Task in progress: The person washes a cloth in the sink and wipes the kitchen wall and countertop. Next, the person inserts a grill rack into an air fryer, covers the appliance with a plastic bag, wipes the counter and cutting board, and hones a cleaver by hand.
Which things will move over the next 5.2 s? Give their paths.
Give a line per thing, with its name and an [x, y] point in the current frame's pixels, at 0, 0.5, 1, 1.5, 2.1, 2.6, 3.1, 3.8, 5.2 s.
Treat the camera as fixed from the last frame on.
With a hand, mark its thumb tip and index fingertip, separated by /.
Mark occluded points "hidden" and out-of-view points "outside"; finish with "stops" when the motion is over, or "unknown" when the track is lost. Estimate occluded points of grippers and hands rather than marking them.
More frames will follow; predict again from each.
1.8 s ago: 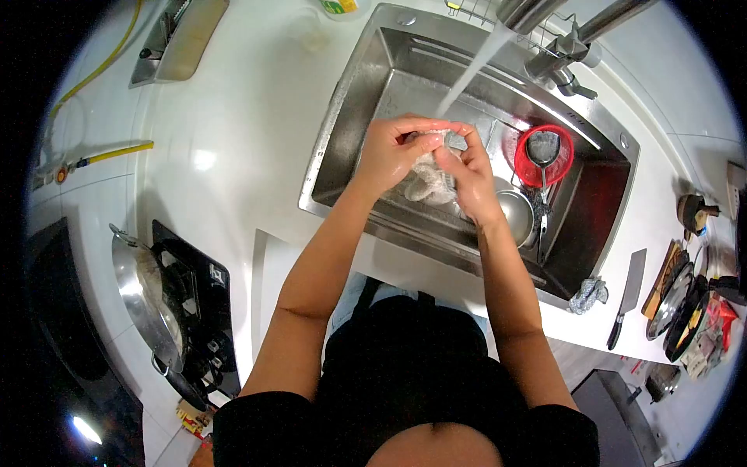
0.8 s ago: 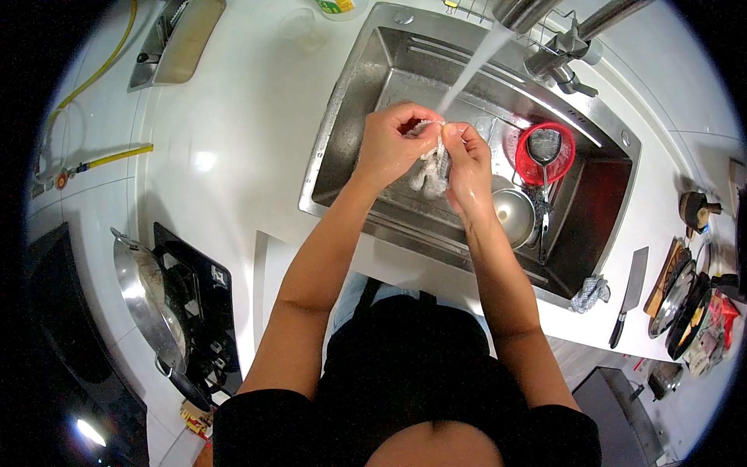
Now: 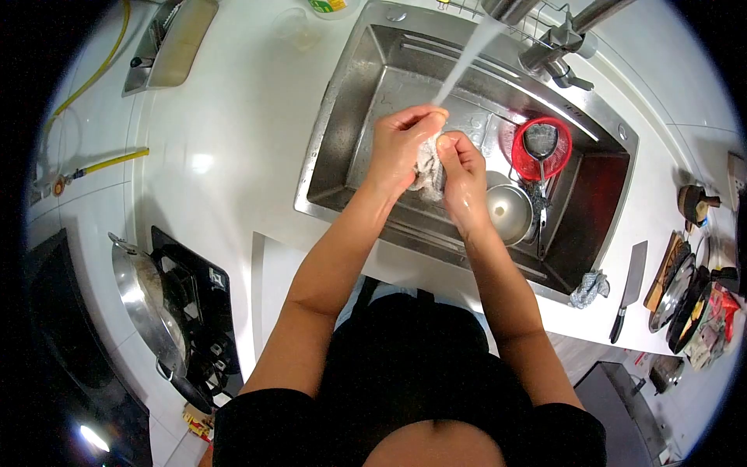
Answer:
white cleaning cloth: [428, 166] [430, 170] [433, 170] [444, 173] [474, 177] [466, 171] [398, 145] [396, 153] [415, 142]
left hand: [438, 118]/[442, 112] [437, 111]/[438, 117] [412, 123]/[410, 116] [410, 111]/[417, 118] [415, 108]/[423, 117] [419, 106]/[445, 120] [366, 105]/[394, 111] [363, 90]/[408, 99] [387, 102]/[408, 108]
right hand: [443, 138]/[431, 141] [455, 145]/[438, 140] [466, 141]/[445, 139] [481, 144]/[460, 141] [529, 144]/[487, 129] [521, 134]/[478, 116] [431, 122]/[427, 116] [390, 125]/[381, 108] [446, 139]/[421, 120]

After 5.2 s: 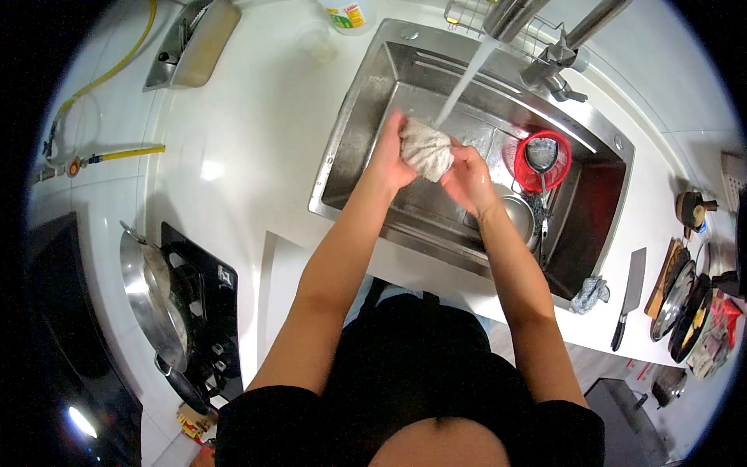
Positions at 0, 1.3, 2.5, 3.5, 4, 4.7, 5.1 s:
white cleaning cloth: [425, 149] hidden [549, 206] [544, 204] [615, 206] [648, 234] [619, 216]
left hand: [401, 113]/[418, 119] [445, 149]/[447, 132] [560, 211]/[551, 196] [544, 222]/[539, 188] [572, 180]/[581, 171] [632, 170]/[631, 162] [563, 211]/[549, 189]
right hand: [454, 145]/[431, 128] [469, 141]/[457, 152] [564, 144]/[549, 156] [556, 208]/[554, 189] [677, 201]/[664, 195] [705, 231]/[674, 192] [666, 202]/[671, 172]

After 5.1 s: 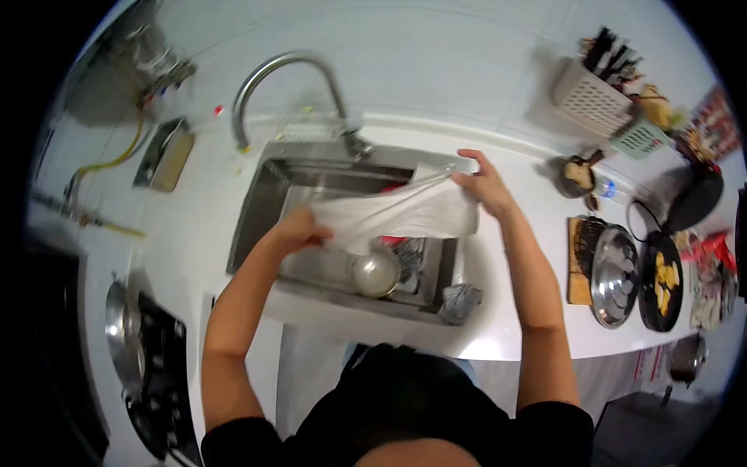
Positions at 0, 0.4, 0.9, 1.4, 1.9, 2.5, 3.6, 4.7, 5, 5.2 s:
white cleaning cloth: [399, 212] [401, 211] [465, 136] [509, 36] hidden [533, 18] outside [440, 110] outside outside
left hand: [330, 225]/[330, 217] [331, 225]/[323, 216] [407, 201]/[410, 177] [388, 241]/[391, 234] [370, 245]/[372, 242] [370, 259]/[372, 252] [371, 267]/[373, 262] [380, 264]/[380, 259] [378, 270]/[378, 266] [370, 260]/[369, 255]
right hand: [453, 176]/[458, 152] [462, 201]/[460, 179] [474, 120]/[471, 114] [498, 44]/[518, 24] unknown

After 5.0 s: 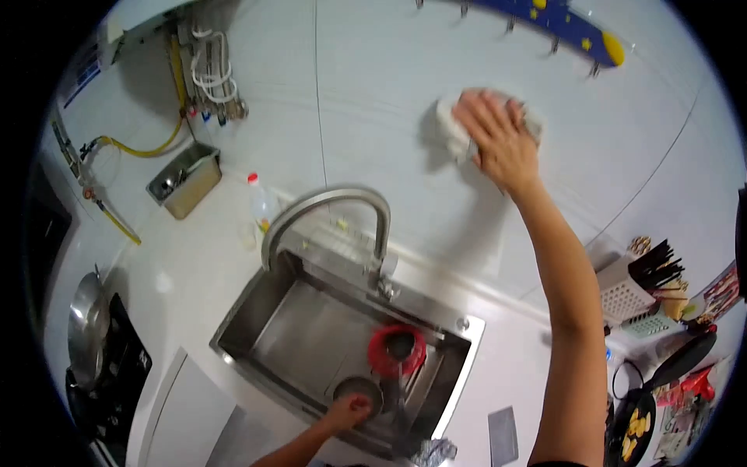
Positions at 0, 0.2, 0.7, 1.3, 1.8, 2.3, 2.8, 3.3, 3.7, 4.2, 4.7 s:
white cleaning cloth: [484, 128] [466, 86] [392, 190] [404, 226] [345, 206] [428, 265] [504, 319] [464, 317] [482, 325] [480, 376] [461, 415]
blue-gray patterned rag: [434, 452] [434, 452] [434, 452] [434, 452] [434, 452] [434, 452] [434, 452] [434, 452] [434, 452] [434, 452] [358, 389]
left hand: [367, 410]/[367, 404] [363, 400]/[363, 393] [310, 398]/[313, 394] [289, 358]/[293, 353] [290, 352]/[292, 348] [287, 349]/[290, 346] [301, 366]/[305, 362] [352, 395]/[357, 389] [334, 426]/[337, 419] outside/[431, 456] [351, 396]/[353, 388]
right hand: [479, 149]/[460, 109] [449, 110]/[443, 66] [391, 206]/[375, 193] [412, 235]/[394, 238] [354, 219]/[337, 216] [417, 270]/[407, 260] [493, 326]/[495, 314] [445, 333]/[448, 312] [465, 338]/[470, 318] [470, 391]/[467, 370] [443, 434]/[449, 409]

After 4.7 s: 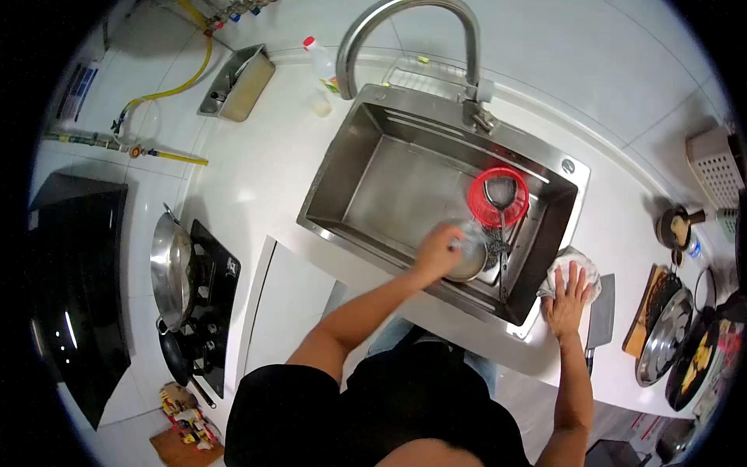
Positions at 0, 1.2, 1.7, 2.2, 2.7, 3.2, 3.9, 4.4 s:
white cleaning cloth: [571, 277] [567, 266] [554, 284] [557, 286] [589, 262] [570, 291] [599, 221] [533, 341]
blue-gray patterned rag: [465, 239] [408, 101] stops
black-handled cleaver: [601, 318] [601, 318] [601, 318] [610, 326] [434, 215] [407, 182] [411, 189] [417, 193]
left hand: [458, 248]/[460, 238] [419, 186]/[425, 156] [574, 372]/[586, 365] [611, 370]/[610, 369] [467, 244]/[478, 237] [427, 202]/[431, 196] [426, 211]/[431, 202] [435, 227]/[434, 216]
right hand: [550, 298]/[560, 267] [546, 284]/[553, 256] [526, 294]/[545, 273] [527, 304]/[544, 280] [567, 276]/[579, 251] [540, 313]/[557, 286] [581, 231]/[592, 207] [508, 370]/[514, 343]

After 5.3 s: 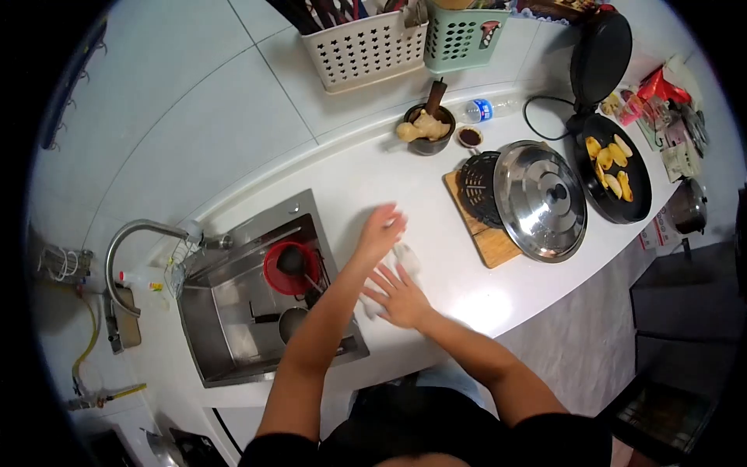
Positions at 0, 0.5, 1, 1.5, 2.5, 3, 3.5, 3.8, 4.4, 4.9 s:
white cleaning cloth: [391, 278] [430, 283] [409, 247] [343, 172] [391, 153] [396, 151] [403, 147] [396, 147] [372, 140] [406, 131]
dark mortar with pestle and ginger: [427, 128] [429, 123] [399, 153] [309, 239] [337, 218] [350, 230] stops
left hand: [402, 219]/[394, 206] [432, 133]/[419, 130] [388, 163]/[386, 153] [296, 258]/[289, 242] [327, 235]/[320, 215] [337, 248]/[329, 226] [336, 246]/[325, 227] [338, 244]/[335, 230] stops
right hand: [381, 316]/[365, 288] [420, 321]/[407, 288] [400, 286]/[386, 255] [338, 196]/[325, 178] [384, 164]/[383, 155] [377, 164]/[379, 144] [387, 143]/[393, 130] [387, 147]/[384, 134] [358, 145]/[366, 127] [396, 133]/[394, 118]

